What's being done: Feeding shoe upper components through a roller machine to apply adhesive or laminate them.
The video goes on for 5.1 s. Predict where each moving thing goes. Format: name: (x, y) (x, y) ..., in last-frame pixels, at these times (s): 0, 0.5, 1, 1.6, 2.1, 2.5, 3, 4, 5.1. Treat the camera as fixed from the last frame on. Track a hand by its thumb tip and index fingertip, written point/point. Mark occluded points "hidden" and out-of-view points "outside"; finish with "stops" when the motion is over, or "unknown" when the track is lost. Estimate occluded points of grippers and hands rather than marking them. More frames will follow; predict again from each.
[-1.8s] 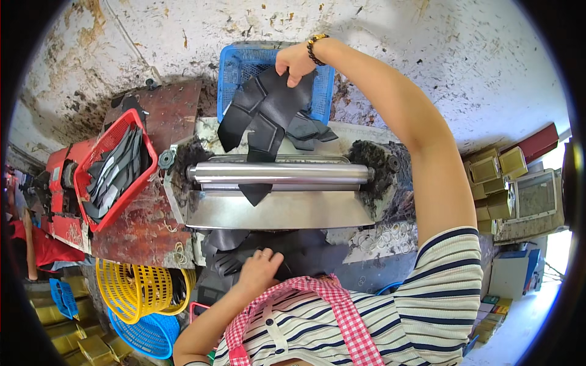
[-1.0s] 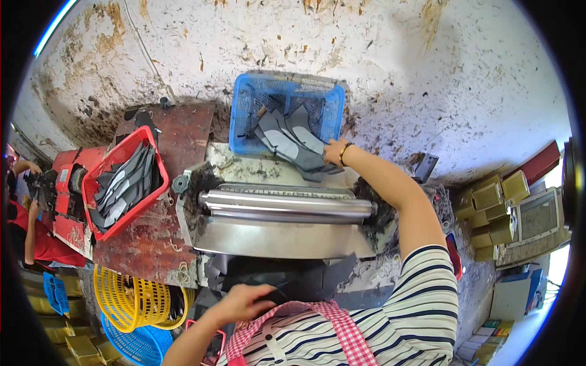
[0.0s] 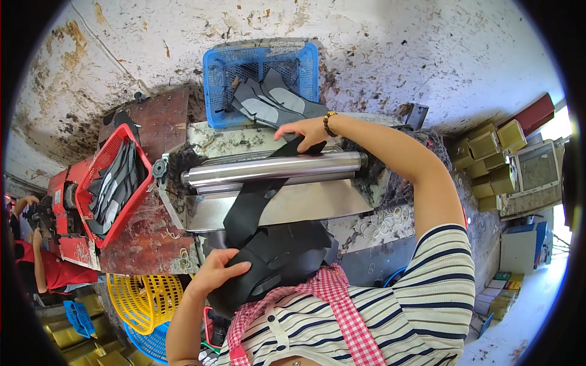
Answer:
black shoe upper piece: (257, 192) (256, 146) (243, 148) hidden hidden hidden hidden hidden hidden
black shoe upper piece: (267, 264) (271, 212) (255, 190) (266, 133) hidden hidden hidden hidden hidden
black shoe upper piece: hidden hidden (271, 221) (256, 188) (263, 143) (256, 144) hidden hidden hidden
black shoe upper piece: hidden hidden hidden (279, 223) (272, 190) (260, 187) hidden hidden hidden
black shoe upper piece: hidden hidden hidden hidden (285, 255) (284, 210) (268, 149) (271, 95) (275, 101)
black shoe upper piece: hidden hidden hidden hidden hidden hidden hidden (287, 248) (254, 188)
left hand: (248, 263)/(250, 262) (253, 239)/(252, 245) (261, 238)/(260, 246) (271, 240)/(270, 240) (268, 259)/(267, 254) (249, 229)/(242, 233) (272, 268)/(257, 253) (269, 271)/(272, 260) (249, 274)/(253, 266)
right hand: (297, 150)/(282, 143) (301, 129)/(287, 133) (301, 140)/(290, 134) (296, 133)/(287, 129) (306, 139)/(300, 132) (318, 150)/(312, 152) (305, 118)/(303, 112) (302, 105)/(303, 103) (283, 147)/(254, 139)

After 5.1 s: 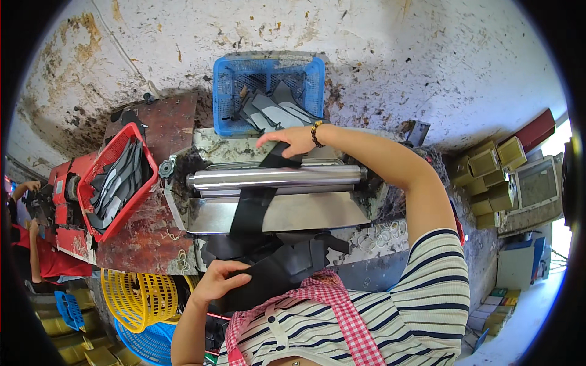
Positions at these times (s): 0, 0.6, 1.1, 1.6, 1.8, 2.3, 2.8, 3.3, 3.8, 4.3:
black shoe upper piece: (257, 195) (258, 151) (241, 155) hidden hidden hidden hidden hidden hidden hidden
black shoe upper piece: (277, 271) (264, 222) (248, 193) (256, 150) hidden hidden hidden hidden hidden hidden
black shoe upper piece: hidden hidden (276, 229) (269, 207) (261, 196) (255, 155) hidden hidden hidden hidden
black shoe upper piece: hidden hidden hidden hidden (269, 269) (283, 207) (263, 165) (261, 112) (281, 116) (275, 106)
black and dark grey shoe upper piece: hidden hidden hidden hidden hidden hidden hidden hidden (265, 253) (279, 238)
left hand: (246, 277)/(251, 270) (231, 247)/(234, 251) (258, 236)/(253, 245) (247, 229)/(236, 240) (243, 260)/(242, 254) (303, 251)/(284, 249) (246, 277)/(239, 263) (267, 276)/(260, 263) (265, 286)/(261, 269) (261, 255)/(261, 251)
right hand: (288, 157)/(260, 148) (298, 152)/(298, 152) (305, 149)/(296, 148) (297, 163)/(307, 162) (303, 160)/(307, 153) (306, 161)/(308, 161) (305, 120)/(306, 114) (281, 57)/(279, 55) (314, 133)/(316, 133) (308, 152)/(304, 150)

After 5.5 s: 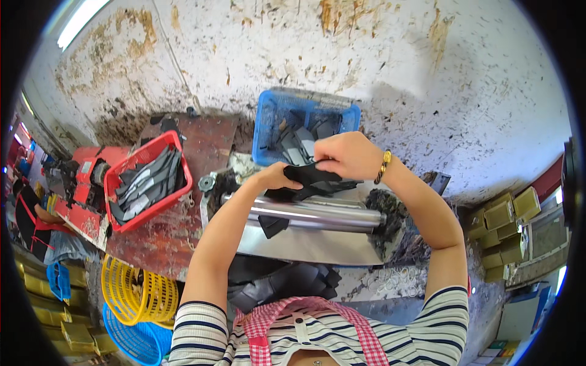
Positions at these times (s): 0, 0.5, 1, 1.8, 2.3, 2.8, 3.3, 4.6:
black and dark grey shoe upper piece: (295, 182) (292, 205) (241, 224) (270, 249) (273, 221) (290, 161) (277, 129) (285, 145)
left hand: (298, 188)/(297, 174) (256, 179)/(257, 165) (213, 220)/(213, 204) (262, 263)/(262, 262) (264, 276)/(254, 269) (271, 299)/(278, 284) (264, 302)/(264, 286) (263, 283)/(260, 285)
right hand: (324, 166)/(323, 154) (301, 183)/(294, 171) (296, 192)/(288, 186) (285, 191)/(290, 195) (308, 186)/(304, 182) (310, 132)/(304, 127) (276, 105)/(276, 103) (317, 198)/(316, 194)

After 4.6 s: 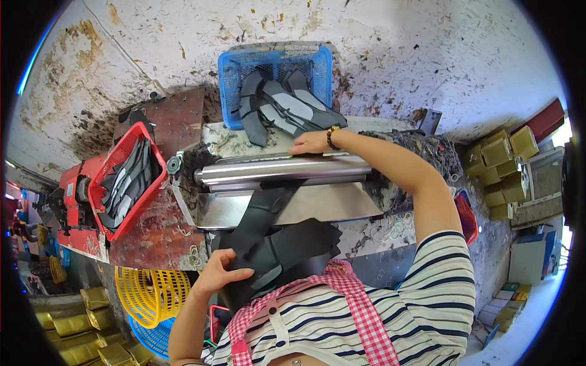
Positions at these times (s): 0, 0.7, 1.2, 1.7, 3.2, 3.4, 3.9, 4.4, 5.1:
black shoe upper piece: (266, 209) (268, 147) (267, 146) (269, 140) hidden hidden hidden hidden hidden
black shoe upper piece: (279, 253) (268, 202) (270, 177) (278, 175) hidden hidden hidden hidden hidden
black shoe upper piece: hidden (277, 250) (275, 232) (294, 214) hidden hidden hidden hidden hidden
beige pattern piece: hidden hidden (93, 258) (93, 258) (101, 238) (87, 248) (106, 251) (142, 250) (142, 250)
left hand: (252, 261)/(251, 263) (258, 259)/(259, 251) (276, 264)/(278, 250) (275, 227)/(270, 226) (111, 223)/(111, 225) (92, 251)/(94, 252) (106, 261)/(107, 258) (116, 258)/(114, 255) (100, 250)/(100, 249)
right hand: (291, 155)/(291, 150) (309, 150)/(308, 142) (324, 151)/(325, 146) (329, 141)/(325, 142) (347, 118)/(348, 115) (322, 118)/(323, 116) (280, 113)/(280, 109) (334, 108)/(332, 104) (390, 104)/(390, 102)

